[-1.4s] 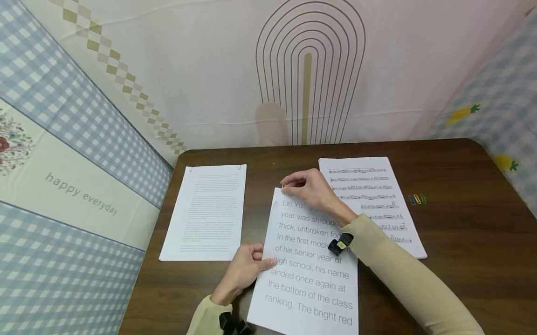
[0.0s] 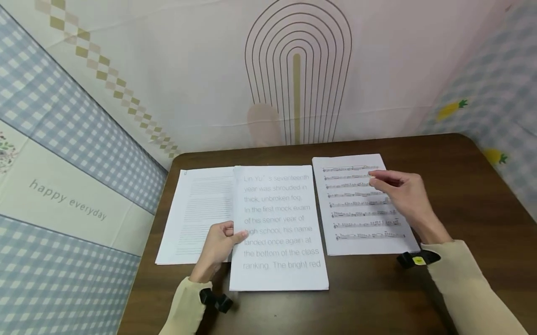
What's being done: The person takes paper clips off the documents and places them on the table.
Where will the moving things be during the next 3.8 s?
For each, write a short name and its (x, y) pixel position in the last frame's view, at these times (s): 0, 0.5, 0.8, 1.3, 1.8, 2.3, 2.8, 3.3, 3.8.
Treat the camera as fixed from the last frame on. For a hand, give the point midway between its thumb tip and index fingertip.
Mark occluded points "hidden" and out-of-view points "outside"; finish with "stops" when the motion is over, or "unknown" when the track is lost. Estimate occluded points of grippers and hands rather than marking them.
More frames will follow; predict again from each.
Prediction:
large-print text document: (278, 224) (277, 214) (278, 210) stops
yellow paper clip: (370, 178) (408, 182) (419, 183) (425, 188) (419, 191) (418, 192) (419, 193) (422, 193) hidden
left hand: (250, 231) (250, 219) (252, 216) (253, 214) (253, 213) (254, 210) (254, 210) (254, 212) (252, 216)
right hand: (371, 177) (409, 181) (420, 181) (427, 186) (423, 188) (422, 187) (423, 188) (430, 184) (393, 186)

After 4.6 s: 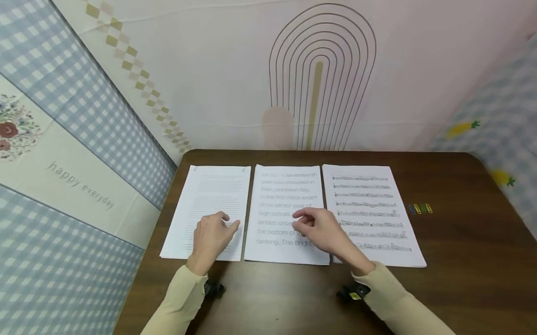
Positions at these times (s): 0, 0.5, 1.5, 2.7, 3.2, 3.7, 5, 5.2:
small-print text document: (208, 210) (208, 210) (210, 212) (191, 203) (222, 209) (265, 233) (292, 259) (294, 259)
green paper clip: (244, 169) (244, 169) (244, 169) (224, 155) (259, 152) (307, 180) (332, 199) (334, 199)
green paper clip: (196, 168) (196, 168) (196, 168) (161, 147) (188, 149) (241, 166) (264, 190) (266, 190)
left hand: (236, 222) (193, 215) (179, 209) (163, 210) (192, 215) (233, 230) (262, 260) (264, 260)
right hand: (295, 221) (256, 222) (245, 211) (250, 211) (286, 197) (317, 182) (331, 199) (333, 199)

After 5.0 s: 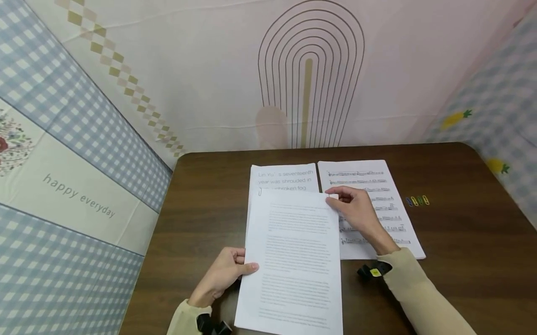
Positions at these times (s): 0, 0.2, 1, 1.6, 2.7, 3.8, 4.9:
green paper clip: (329, 196) (331, 197) (345, 191) (372, 191) (428, 194) (431, 198) (432, 199)
right hand: (328, 196) (331, 197) (346, 190) (373, 190) (430, 191) (433, 194) (434, 190)

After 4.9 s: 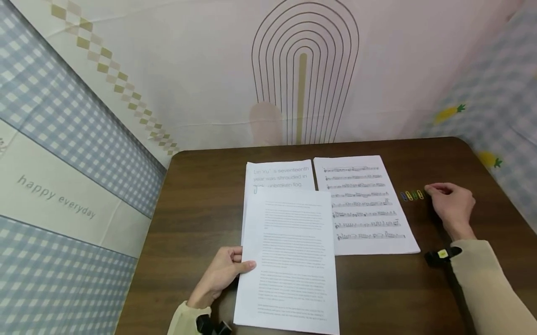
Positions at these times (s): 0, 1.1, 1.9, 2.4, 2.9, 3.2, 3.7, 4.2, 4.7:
green paper clip: (255, 190) (263, 193) (267, 195) stops
right hand: (428, 185) (283, 189) (267, 195) stops

